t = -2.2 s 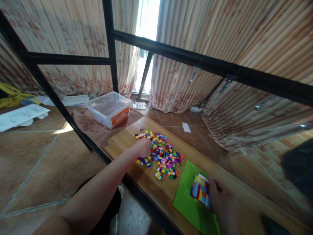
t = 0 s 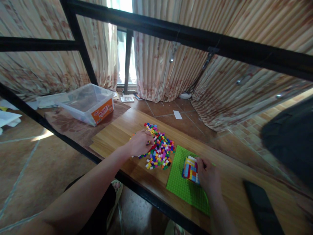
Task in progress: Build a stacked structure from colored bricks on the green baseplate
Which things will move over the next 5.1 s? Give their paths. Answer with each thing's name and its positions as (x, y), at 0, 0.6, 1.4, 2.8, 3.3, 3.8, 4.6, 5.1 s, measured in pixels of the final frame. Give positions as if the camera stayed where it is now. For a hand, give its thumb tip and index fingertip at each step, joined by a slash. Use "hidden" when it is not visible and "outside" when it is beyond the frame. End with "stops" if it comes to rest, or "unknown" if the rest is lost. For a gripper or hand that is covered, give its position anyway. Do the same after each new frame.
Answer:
red brick: hidden hidden (151, 142) (182, 161) (183, 163) (186, 164) hidden hidden
left hand: (153, 145)/(154, 147) (153, 151)/(149, 152) (149, 147)/(144, 150) (191, 167)/(187, 172) (192, 169)/(190, 172) (190, 169)/(194, 169) (185, 169)/(196, 162) (186, 170)/(195, 163)
right hand: (198, 159)/(195, 162) (198, 159)/(194, 160) (209, 157)/(204, 157) (207, 171)/(203, 169) (205, 171)/(202, 170) stops

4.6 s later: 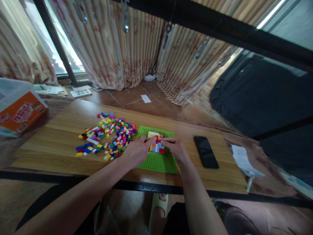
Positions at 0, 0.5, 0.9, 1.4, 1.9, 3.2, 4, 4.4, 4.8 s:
narrow white brick: hidden hidden hidden hidden hidden (102, 121) (152, 146) stops
left hand: (146, 147)/(155, 137) (146, 147)/(155, 139) (144, 148)/(152, 135) (90, 125)/(97, 126) (86, 135)/(94, 132) (103, 125)/(102, 129) (153, 147)/(157, 144) (147, 143)/(152, 138) (146, 145)/(155, 140)
right hand: (160, 142)/(160, 141) (160, 142)/(160, 141) (168, 136)/(165, 140) (162, 139)/(163, 139) (163, 139)/(165, 139) (171, 132)/(169, 133) (152, 155)/(151, 156) (156, 150)/(157, 156) (155, 150)/(155, 156)

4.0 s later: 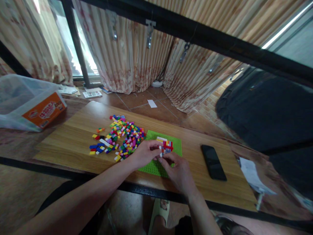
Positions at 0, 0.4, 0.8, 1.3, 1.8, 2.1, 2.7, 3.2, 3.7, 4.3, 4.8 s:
left hand: (162, 152)/(165, 149) (156, 147)/(161, 143) (155, 149)/(163, 145) (156, 152)/(164, 147) (156, 153)/(164, 148) (156, 152)/(164, 148) (156, 153)/(164, 147) (155, 151)/(163, 142) (114, 124)/(117, 128) (100, 142)/(105, 143) (96, 140)/(95, 142)
right hand: (161, 160)/(160, 160) (164, 155)/(164, 161) (163, 155)/(163, 160) (163, 154)/(162, 158) (161, 154)/(160, 158) (164, 153)/(164, 162) (163, 153)/(162, 157) (166, 150)/(164, 157) (171, 147)/(170, 152) (165, 148)/(165, 150) (181, 143)/(178, 147)

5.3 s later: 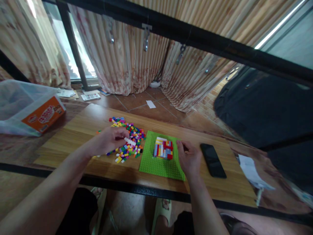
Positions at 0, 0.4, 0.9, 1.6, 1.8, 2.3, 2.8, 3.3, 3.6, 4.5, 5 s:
long white brick: (128, 144) (151, 144) (163, 140) (169, 143) (168, 145) (169, 144) (170, 150) (168, 148) stops
right hand: (179, 142)/(175, 147) (175, 144)/(171, 146) (177, 143)/(174, 144) (174, 144)/(171, 144) (174, 146)/(170, 146) (174, 145)/(171, 146) (175, 150)/(173, 150) (173, 150)/(172, 151) stops

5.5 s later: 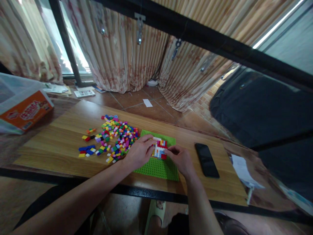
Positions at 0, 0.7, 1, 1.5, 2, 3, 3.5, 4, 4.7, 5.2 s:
long white brick: (161, 148) (165, 147) (162, 143) (161, 144) (161, 144) (159, 144) stops
left hand: (153, 147)/(159, 142) (150, 143)/(154, 138) (151, 143)/(155, 140) (152, 146)/(158, 143) (152, 146)/(158, 144) (149, 148)/(155, 147) (148, 148)/(154, 146) (148, 147)/(154, 142) stops
right hand: (165, 151)/(166, 152) (169, 149)/(169, 151) (167, 145)/(166, 146) (168, 145)/(164, 146) (168, 144)/(164, 147) (164, 147)/(161, 143) (163, 147)/(160, 142) (165, 147)/(161, 142) stops

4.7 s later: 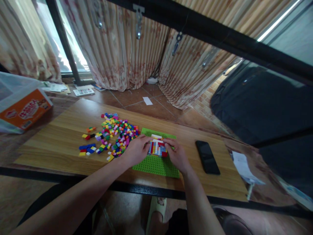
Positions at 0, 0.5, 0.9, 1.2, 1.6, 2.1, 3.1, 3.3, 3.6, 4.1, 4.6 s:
left hand: (149, 144)/(155, 141) (148, 144)/(154, 140) (150, 145)/(153, 142) (152, 145)/(153, 143) (152, 145)/(152, 145) (150, 144)/(152, 141) (115, 114)/(119, 111) (115, 116)/(120, 114) (116, 118)/(121, 116) (120, 120)/(124, 119) (122, 122)/(126, 121)
right hand: (166, 144)/(161, 141) (166, 143)/(161, 141) (166, 146)/(160, 142) (165, 146)/(159, 143) (165, 145)/(159, 143) (174, 142)/(171, 138) (131, 150)/(126, 145) (128, 147)/(126, 140) (126, 144)/(125, 140) (126, 143)/(124, 139) (128, 141)/(122, 137)

